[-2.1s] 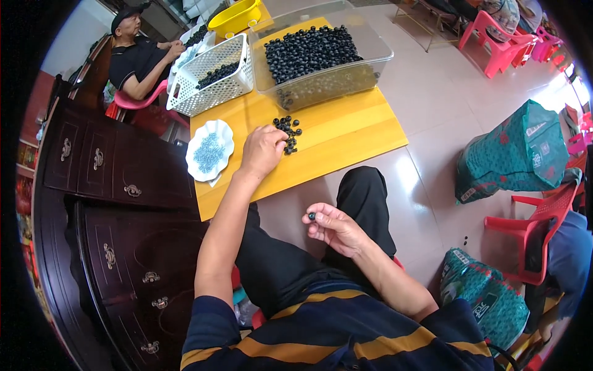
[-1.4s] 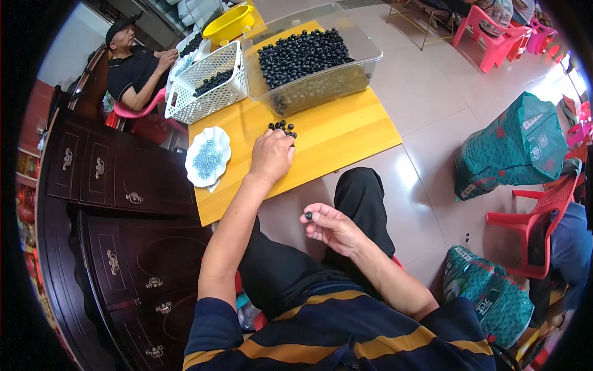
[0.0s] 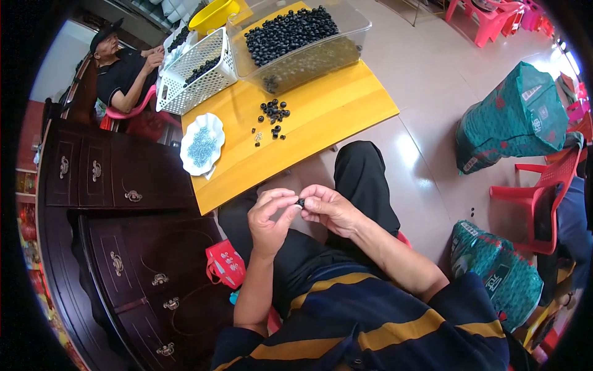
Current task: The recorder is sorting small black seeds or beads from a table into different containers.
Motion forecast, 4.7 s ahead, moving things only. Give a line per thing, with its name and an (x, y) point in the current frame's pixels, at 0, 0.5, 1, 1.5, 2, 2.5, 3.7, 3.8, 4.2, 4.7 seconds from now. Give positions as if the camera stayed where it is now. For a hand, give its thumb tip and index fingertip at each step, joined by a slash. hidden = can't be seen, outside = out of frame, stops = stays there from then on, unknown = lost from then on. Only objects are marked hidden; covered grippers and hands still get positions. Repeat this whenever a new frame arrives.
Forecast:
round black bead: (301, 202) (300, 203) (299, 203) (299, 205) (296, 217) (299, 221) (299, 220) (300, 219) (298, 209) (202, 106)
left hand: (297, 207)/(294, 198) (295, 208)/(292, 202) (295, 211)/(293, 203) (294, 212)/(293, 204) (296, 226)/(299, 212) (300, 228)/(300, 217) (306, 226)/(301, 217) (305, 224)/(301, 216) (304, 220)/(301, 206) (205, 119)/(204, 112)
right hand: (308, 200)/(303, 196) (307, 201)/(301, 198) (306, 201)/(301, 198) (306, 201)/(301, 199) (301, 213)/(305, 208) (304, 218)/(307, 212) (303, 219)/(311, 213) (302, 218)/(312, 213) (301, 209)/(310, 207) (303, 206)/(304, 208)

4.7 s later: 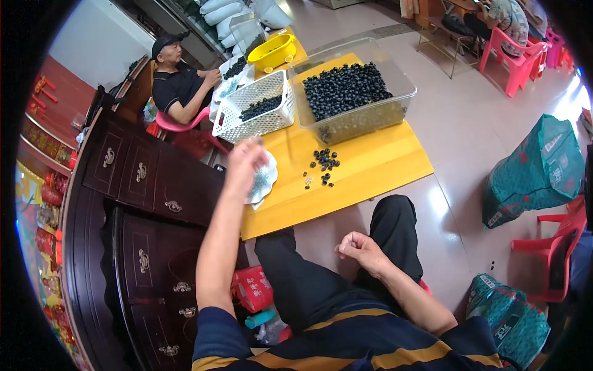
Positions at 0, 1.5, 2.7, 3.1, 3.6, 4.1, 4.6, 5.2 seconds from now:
left hand: (262, 155)/(261, 149) (339, 230)/(340, 223) (318, 167)/(319, 165) (319, 168)/(320, 166) (326, 168)/(324, 164) (331, 166)/(330, 164) (333, 167)/(333, 165) (336, 169)/(337, 168)
right hand: (340, 247)/(341, 249) (352, 230)/(346, 231) stops

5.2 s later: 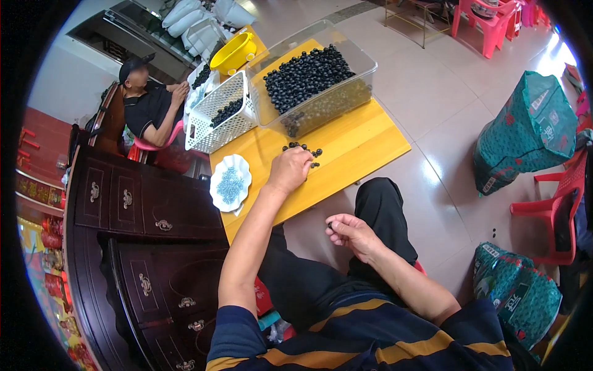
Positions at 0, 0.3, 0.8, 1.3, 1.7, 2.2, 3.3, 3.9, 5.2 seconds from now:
round black bead: (330, 225) (330, 225) (326, 228) (325, 237) (323, 237) (324, 234) (323, 234) (323, 233) (324, 244)
left hand: (309, 162)/(309, 161) (296, 161)/(295, 159) (312, 231)/(311, 227) (321, 241)/(319, 237) (302, 199)/(301, 192) (304, 185)/(304, 181) (317, 237)/(315, 232) (317, 236)/(315, 233) (324, 249)/(325, 241)
right hand: (334, 222)/(329, 222) (334, 223)/(329, 223) (331, 225)/(324, 224) (327, 235)/(322, 234) (329, 234)/(321, 233) (330, 231)/(322, 230) (329, 231)/(323, 229) (328, 231)/(321, 229) (327, 244)/(336, 238)

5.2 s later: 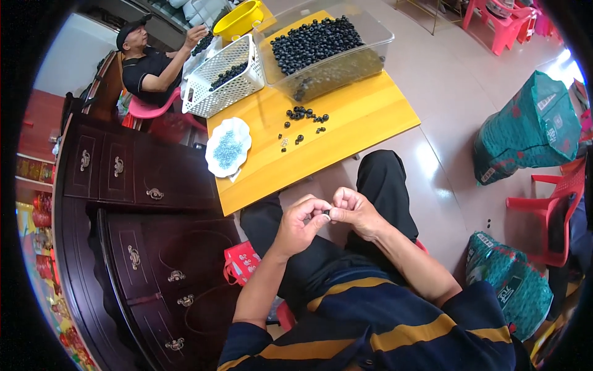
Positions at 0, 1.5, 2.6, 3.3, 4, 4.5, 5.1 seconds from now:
left hand: (327, 218)/(329, 210) (284, 146)/(283, 143) (283, 153)/(282, 148) (261, 148)/(264, 141) (282, 152)/(279, 152) (313, 209)/(311, 207) (319, 229)/(319, 228)
right hand: (331, 213)/(339, 208) (334, 201)/(335, 206) (332, 201)/(333, 206) (332, 202)/(334, 207) (332, 201)/(334, 206) (331, 204)/(329, 213) (329, 221)/(328, 230)

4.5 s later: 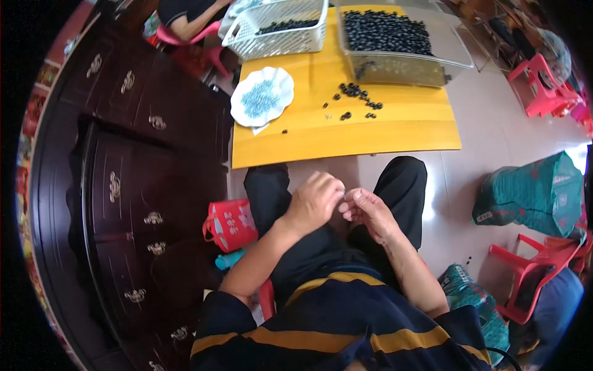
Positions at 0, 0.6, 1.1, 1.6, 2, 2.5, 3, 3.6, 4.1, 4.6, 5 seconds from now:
round black bead: hidden hidden hidden hidden hidden hidden hidden hidden (398, 117) (364, 197) (360, 200)
tiny clear bead: hidden hidden hidden (327, 207) (328, 209) (328, 209) (327, 210) (327, 211) (326, 208) (349, 198) (356, 200)
left hand: (339, 193)/(338, 190) (335, 215)/(335, 214) (327, 207)/(327, 208) (322, 208)/(324, 209) (325, 210)/(326, 208) (325, 210)/(325, 209) (326, 210)/(326, 210) (325, 210)/(325, 209) (324, 209)/(324, 208) (343, 202)/(342, 198) (352, 202)/(353, 197)
right hand: (356, 193)/(350, 201) (347, 210)/(341, 217) (340, 208)/(338, 209) (342, 196)/(342, 199) (368, 114)/(372, 111) (382, 98)/(383, 96) (385, 113)/(386, 109) (391, 104)/(390, 99) (398, 121)/(402, 117) (368, 198)/(364, 192) (363, 205)/(361, 198)

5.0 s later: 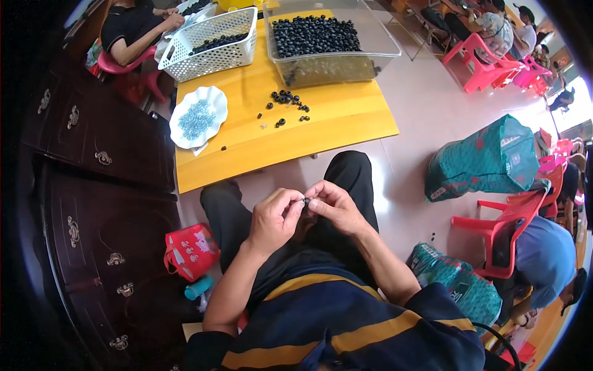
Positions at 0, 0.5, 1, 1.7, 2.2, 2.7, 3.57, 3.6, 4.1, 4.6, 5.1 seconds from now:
round black bead: (307, 200) (307, 208) (317, 199) (318, 189) (317, 186) (313, 189) (310, 201) (310, 203) (308, 212) (305, 211) (304, 209)
left hand: (299, 203)/(299, 198) (301, 207)/(297, 206) (293, 195)/(292, 190) (298, 121)/(294, 117) (292, 148)/(290, 147) (308, 192)/(308, 187) (306, 206)/(308, 196) (308, 209)/(309, 198) (308, 218)/(309, 210) stops
right hand: (311, 204)/(308, 198) (312, 209)/(308, 204) (323, 198)/(313, 194) (325, 189)/(315, 185) (323, 187)/(314, 183) (319, 187)/(312, 184) (318, 197)/(310, 192) (317, 199)/(310, 194) (316, 208)/(315, 200) (310, 211)/(313, 202) (309, 207)/(315, 204)

